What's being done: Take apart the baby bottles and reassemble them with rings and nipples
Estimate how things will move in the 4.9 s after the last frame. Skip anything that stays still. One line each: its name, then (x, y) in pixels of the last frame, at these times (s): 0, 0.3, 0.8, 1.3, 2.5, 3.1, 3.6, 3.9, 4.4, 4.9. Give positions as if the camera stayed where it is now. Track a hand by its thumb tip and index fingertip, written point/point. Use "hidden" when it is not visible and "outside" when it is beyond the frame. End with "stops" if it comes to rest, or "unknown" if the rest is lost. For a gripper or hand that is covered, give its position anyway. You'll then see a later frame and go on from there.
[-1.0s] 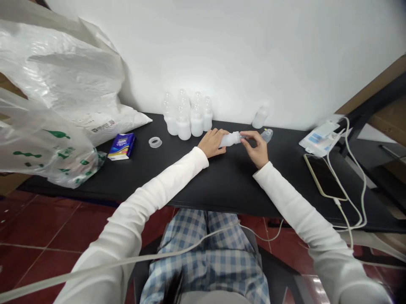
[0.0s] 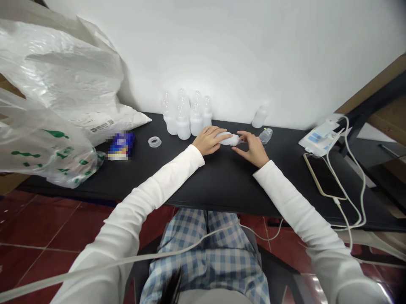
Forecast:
frosted baby bottle: (223, 138) (222, 137) (221, 136) (221, 137) (222, 133) (226, 147) (229, 148) (230, 148) (225, 129) (223, 121)
bottle ring with nipple: (235, 139) (234, 141) (236, 145) (237, 144) (235, 134) (240, 146) (240, 147) (240, 148) (231, 123) (225, 112)
clear bottle cap: hidden hidden hidden hidden (251, 133) (245, 146) (245, 146) (245, 149) (235, 119) (226, 107)
left hand: (218, 141)/(231, 135) (217, 139)/(229, 133) (224, 142)/(230, 142) (224, 142)/(230, 143) (217, 137)/(226, 126) (229, 154)/(232, 143) (230, 156)/(234, 141) (227, 153)/(235, 139) (227, 136)/(222, 124) (224, 130)/(217, 117)
right hand: (233, 146)/(237, 133) (232, 147)/(233, 138) (238, 145)/(231, 146) (241, 143)/(241, 153) (256, 129)/(259, 131) (250, 136)/(243, 141) (253, 135)/(245, 141) (248, 139)/(245, 145) (248, 135)/(248, 137) (251, 148)/(255, 153)

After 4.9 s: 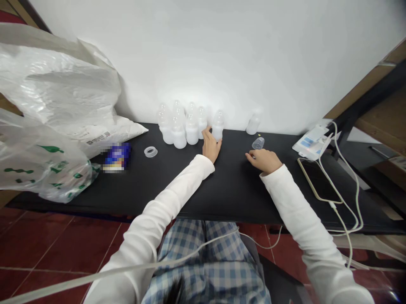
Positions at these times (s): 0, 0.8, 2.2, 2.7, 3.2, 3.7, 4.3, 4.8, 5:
translucent screw ring: (150, 152) (150, 152) (215, 158) (217, 151) (223, 151) (221, 151) (226, 152) (232, 149) (235, 148)
clear silicone nipple: hidden (253, 155) (225, 154) (227, 153) (226, 151) (222, 155) (229, 152) (235, 150) (239, 149)
capped frosted baby bottle: (192, 127) (192, 127) (192, 127) (192, 127) (192, 127) (192, 127) (192, 127) (204, 135) (204, 126)
left hand: (219, 138)/(212, 125) (217, 141)/(216, 131) (216, 162)/(217, 157) (218, 150)/(215, 149) (223, 147)/(223, 148) (224, 151)/(221, 150) (211, 154)/(212, 146) (206, 143)/(200, 135) (208, 132)/(199, 126)
right hand: (246, 154)/(250, 159) (255, 158)/(251, 155) (226, 155)/(223, 154) (229, 150)/(228, 148) (227, 151)/(229, 151) (223, 149)/(224, 149) (228, 150)/(231, 149) (235, 148)/(237, 146) (239, 146)/(242, 144)

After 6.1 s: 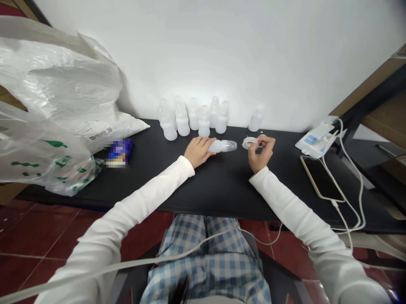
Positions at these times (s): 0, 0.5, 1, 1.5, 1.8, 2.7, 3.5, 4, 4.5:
translucent screw ring: (249, 143) (242, 142) (239, 142) (233, 145) (227, 146) (225, 146) stops
clear silicone nipple: (252, 144) (245, 143) (242, 144) (236, 145) (227, 148) (225, 149) (225, 148) (226, 141) (227, 145)
capped frosted baby bottle: (221, 146) (191, 125) (193, 122) stops
left hand: (216, 152)/(215, 139) (197, 134)/(187, 128) (208, 142)/(209, 139) (219, 145)/(220, 143) (226, 146)/(221, 151) (224, 146)/(217, 151) (224, 150)/(217, 153) (223, 146)/(219, 148) (223, 150)/(223, 147)
right hand: (252, 143)/(256, 141) (245, 142)/(249, 140) (242, 141)/(246, 140) (234, 142)/(240, 143) (227, 144)/(232, 144) (224, 145)/(229, 145) (223, 148)/(229, 146) (229, 143)/(231, 141) (226, 145)/(227, 145)

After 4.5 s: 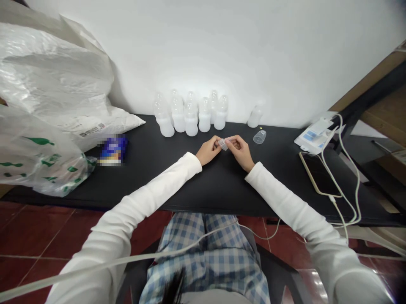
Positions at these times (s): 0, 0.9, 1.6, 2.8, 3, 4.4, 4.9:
translucent screw ring: (223, 144) (261, 129) (233, 137) (229, 142) stops
clear silicone nipple: (226, 141) (266, 130) (239, 137) (234, 142) stops
frosted baby bottle: (255, 116) (257, 114) hidden (213, 144) stops
left hand: (221, 147)/(222, 144) (258, 122)/(250, 118) unknown
right hand: (225, 141)/(226, 141) (269, 124)/(269, 133) (238, 134)/(239, 136) (236, 142)/(233, 150) (235, 143)/(232, 148) (231, 142)/(229, 140) (226, 149)/(226, 138)

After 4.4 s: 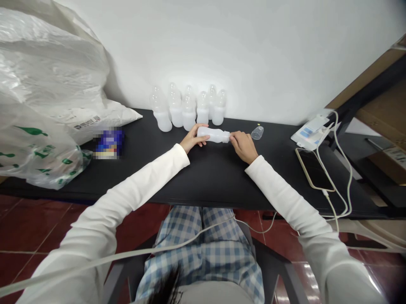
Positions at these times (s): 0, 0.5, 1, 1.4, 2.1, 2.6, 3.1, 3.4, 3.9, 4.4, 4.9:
translucent screw ring: (226, 137) (227, 139) (228, 138) (228, 142) (218, 138) (216, 137) (226, 139) (233, 141) (233, 142) (233, 143) (198, 123)
frosted baby bottle: (211, 134) (212, 136) (214, 137) (215, 140) (203, 135) (201, 134) (210, 137) (214, 142) (216, 141) (218, 141) (195, 133)
clear bottle cap: (258, 133) (258, 133) (258, 133) (258, 133) (248, 133) (242, 134) (232, 139) (238, 141) (238, 142) (237, 143) (199, 117)
left hand: (211, 137)/(207, 127) (213, 139)/(209, 129) (213, 142)/(207, 138) (213, 139)/(206, 143) (201, 137)/(196, 130) (199, 137)/(195, 129) (207, 143)/(205, 129) (215, 145)/(212, 136) (221, 145)/(213, 136) (217, 148)/(220, 135) (198, 140)/(190, 131)
right hand: (229, 137)/(227, 136) (223, 144)/(224, 134) (224, 145)/(224, 134) (223, 148)/(221, 138) (242, 130)/(240, 129) (245, 127)/(245, 130) (235, 134)/(234, 135) (243, 135)/(238, 136) (246, 135)/(238, 137) (241, 131)/(237, 141) (229, 139)/(223, 142)

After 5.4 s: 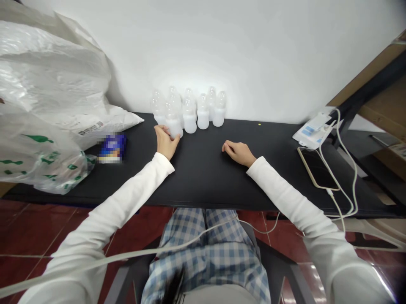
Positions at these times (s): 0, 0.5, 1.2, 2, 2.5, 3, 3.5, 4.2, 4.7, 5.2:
translucent screw ring: (171, 114) (173, 112) (173, 112) (173, 112) (174, 112) (230, 139) (230, 140) (218, 140) (213, 131) (217, 134)
clear silicone nipple: hidden hidden hidden hidden hidden hidden hidden (224, 140) (221, 130) (225, 134)
frosted baby bottle: (174, 126) (175, 124) (175, 124) (175, 124) (177, 122) (217, 138) (218, 140) (204, 140) (198, 136) (202, 138)
clear bottle cap: (170, 106) (172, 105) (172, 105) (172, 105) (173, 105) (233, 139) (234, 140) (225, 140) (238, 129) (259, 137)
left hand: (178, 136)/(168, 130) (213, 145)/(214, 137) (215, 144)/(215, 138) (183, 119)/(167, 105) (184, 128)/(167, 120) (209, 140)/(224, 136) (220, 148)/(219, 132) (203, 129)/(206, 137) (198, 126)/(203, 135) (202, 128)/(208, 137)
right hand: (224, 145)/(223, 152) (223, 140)/(225, 143) (223, 140)/(224, 143) (223, 140)/(224, 144) (222, 141)/(223, 144) (232, 129)/(225, 135) (237, 128)/(235, 141) (217, 147)/(217, 134) (236, 132)/(229, 131) (254, 137)/(264, 133)

